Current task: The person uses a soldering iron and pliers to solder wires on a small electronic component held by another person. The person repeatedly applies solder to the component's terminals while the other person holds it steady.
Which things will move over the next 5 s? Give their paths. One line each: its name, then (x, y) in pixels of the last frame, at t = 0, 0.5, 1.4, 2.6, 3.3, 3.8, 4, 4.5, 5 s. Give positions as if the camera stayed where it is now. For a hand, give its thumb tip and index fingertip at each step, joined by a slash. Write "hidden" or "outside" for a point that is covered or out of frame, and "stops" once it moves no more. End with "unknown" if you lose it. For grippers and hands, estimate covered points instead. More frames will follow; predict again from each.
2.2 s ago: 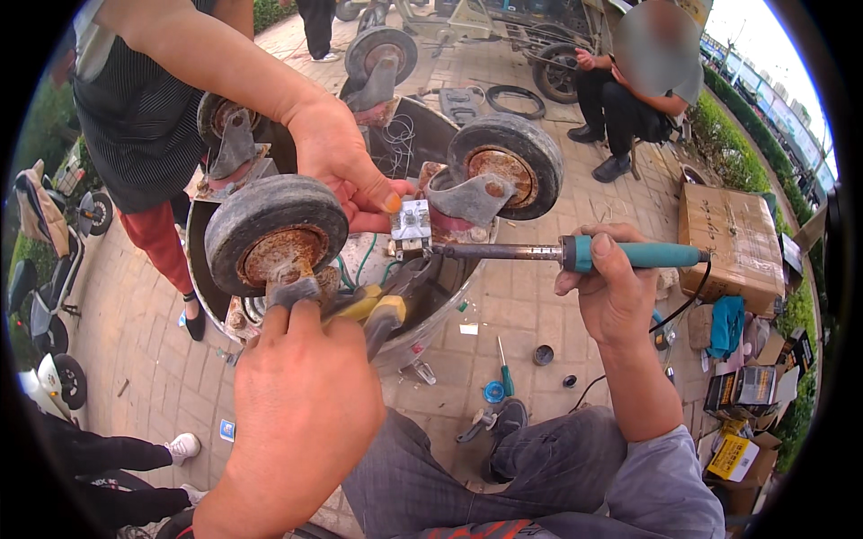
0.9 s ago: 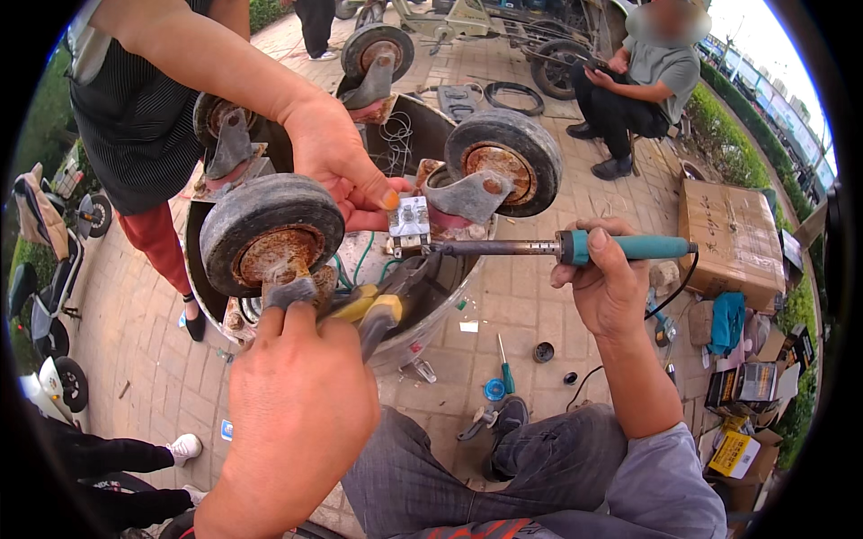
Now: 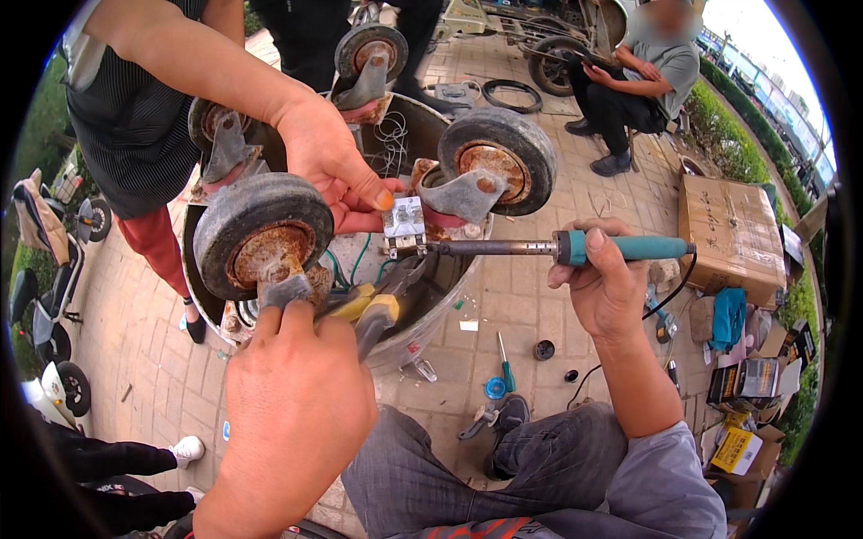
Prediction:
teal-handled soldering iron: (570, 248) (575, 255) (575, 263) (575, 265) (566, 302) (565, 302) (567, 302) (567, 292) (574, 266)
right hand: (595, 233)/(580, 225) (600, 240)/(584, 230) (604, 248)/(588, 237) (600, 254)/(587, 240) (584, 314)/(569, 281) (585, 312)/(570, 280) (584, 311)/(570, 280) (589, 296)/(567, 271) (591, 262)/(568, 243)

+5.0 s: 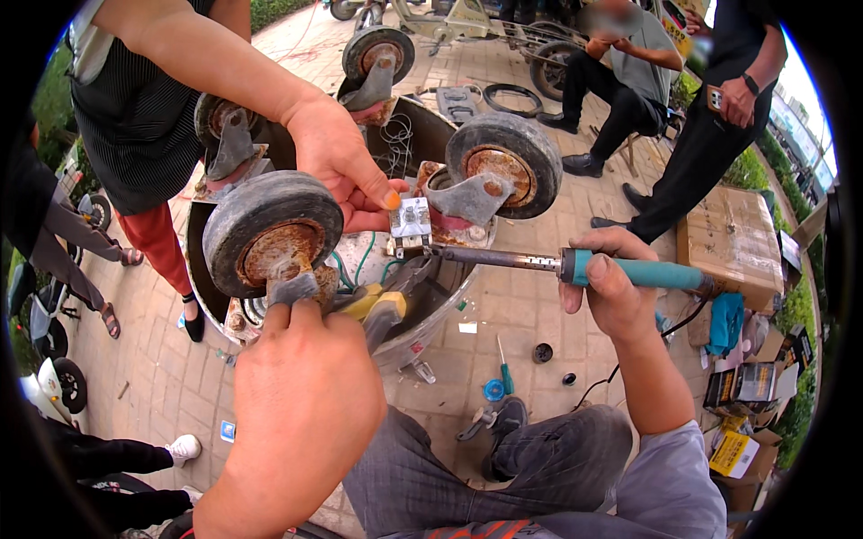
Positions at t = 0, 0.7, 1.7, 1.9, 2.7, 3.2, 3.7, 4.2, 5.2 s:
teal-handled soldering iron: (576, 267) (589, 256) (578, 264) (582, 265) (582, 277) (574, 287) stops
right hand: (593, 263)/(570, 245) (611, 244)/(583, 233) (601, 247)/(575, 245) (604, 250)/(578, 246) (606, 271)/(581, 255) (596, 290)/(577, 261) (589, 300)/(572, 267) (591, 298)/(575, 267) (597, 297)/(578, 271)

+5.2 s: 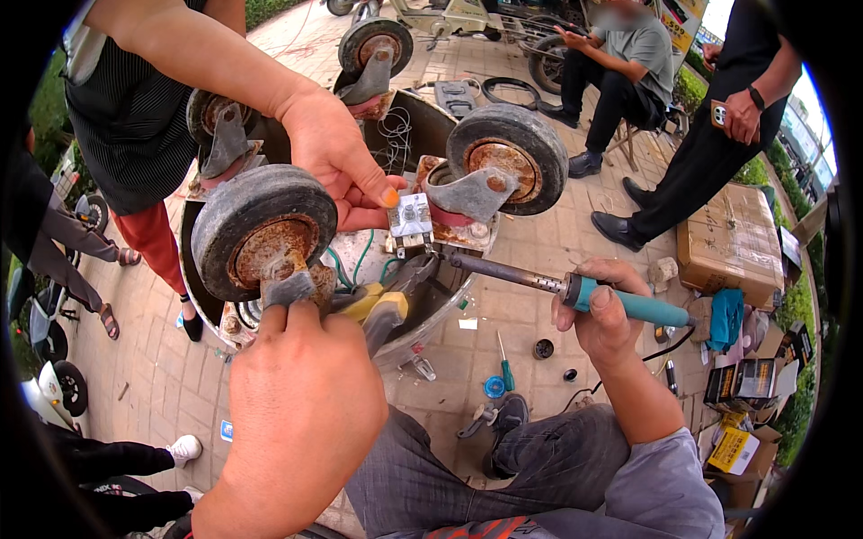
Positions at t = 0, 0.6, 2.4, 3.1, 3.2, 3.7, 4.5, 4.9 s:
teal-handled soldering iron: (578, 292) (575, 296) (593, 251) (607, 265) (592, 298) (553, 354) (516, 348) (533, 355)
yellow and grey pliers: (384, 298) hidden (386, 301) (382, 297) (387, 298) (376, 297) (364, 301) (389, 297)
right hand: (602, 297)/(582, 269) (591, 307)/(579, 274) (594, 285)/(585, 236) (616, 285)/(612, 243) (608, 309)/(602, 272) (554, 374)/(562, 334) (516, 357)/(538, 324) (517, 367)/(545, 332)

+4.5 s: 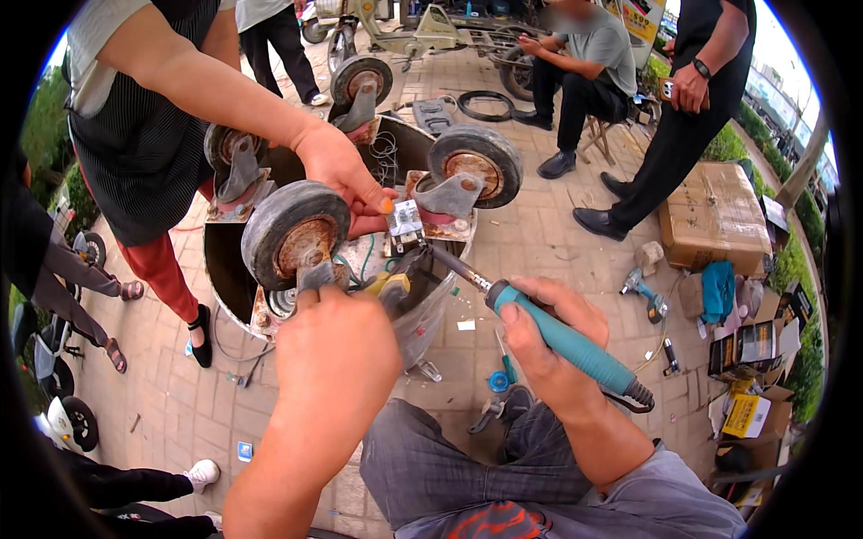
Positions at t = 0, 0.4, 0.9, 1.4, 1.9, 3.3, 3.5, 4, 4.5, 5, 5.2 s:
teal-handled soldering iron: (512, 305) (525, 306) (528, 305) (526, 306) (535, 306) (561, 245) (558, 247) stops
yellow and grey pliers: (392, 283) (412, 278) (413, 277) (412, 277) (414, 277) (410, 279) (409, 279) (410, 279) (410, 278) (411, 278) hidden
right hand: (513, 312)/(526, 284) (514, 316)/(531, 287) (518, 315)/(534, 288) (517, 319)/(534, 290) (528, 320)/(543, 291) (571, 271)/(573, 239) (567, 273)/(570, 242) (569, 277)/(571, 250) stops

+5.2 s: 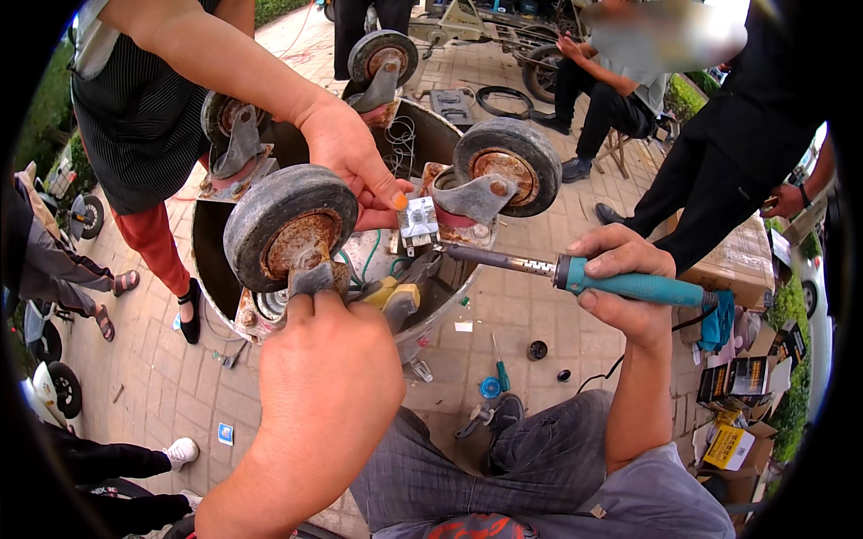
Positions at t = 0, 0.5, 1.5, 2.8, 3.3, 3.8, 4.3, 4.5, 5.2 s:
teal-handled soldering iron: (573, 274) (577, 273) (581, 271) (608, 262) (654, 229) (623, 221) (621, 227) (624, 227) (630, 231)
right hand: (581, 303)/(589, 272) (583, 303)/(592, 272) (589, 300)/(596, 267) (623, 281)/(621, 245) (678, 231)/(656, 211) (643, 218)/(621, 216) (643, 221)/(622, 226) (645, 221)/(623, 226) (649, 225)/(630, 229)

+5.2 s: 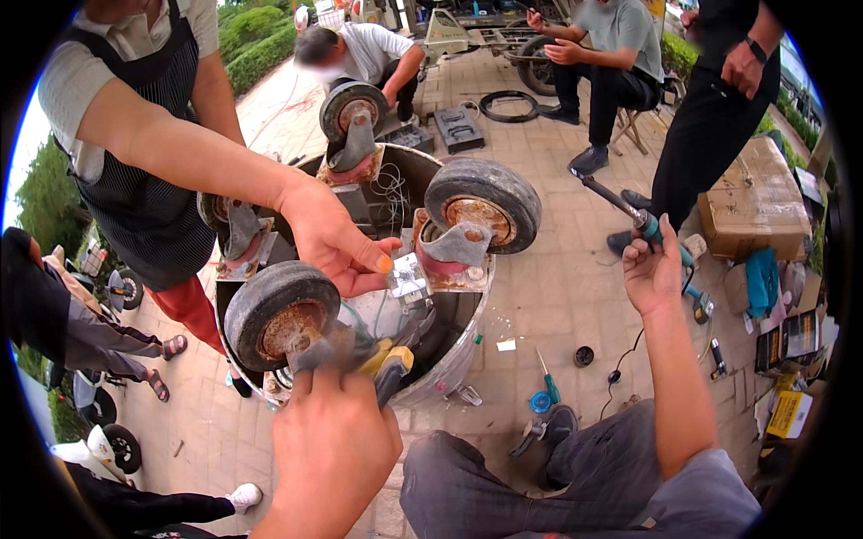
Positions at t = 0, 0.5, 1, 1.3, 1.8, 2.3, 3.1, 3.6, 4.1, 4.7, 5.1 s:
teal-handled soldering iron: (647, 225) (644, 226) (644, 229) (643, 226) (652, 228) (651, 232) (672, 254) (681, 269) (691, 276) (616, 359) (605, 363)
yellow and grey pliers: (394, 354) (392, 356) (393, 356) (393, 356) (395, 351) (390, 357) (490, 443) (487, 439) (491, 429) (456, 435) (474, 426)
right hand: (666, 214)/(646, 223) (663, 215)/(645, 224) (663, 215)/(645, 224) (663, 215)/(646, 224) (670, 218)/(651, 227) (671, 220)/(651, 228) (698, 240)/(679, 241) (709, 258)/(694, 254) (709, 265)/(696, 266) (611, 355)/(615, 353) (600, 360)/(605, 359)

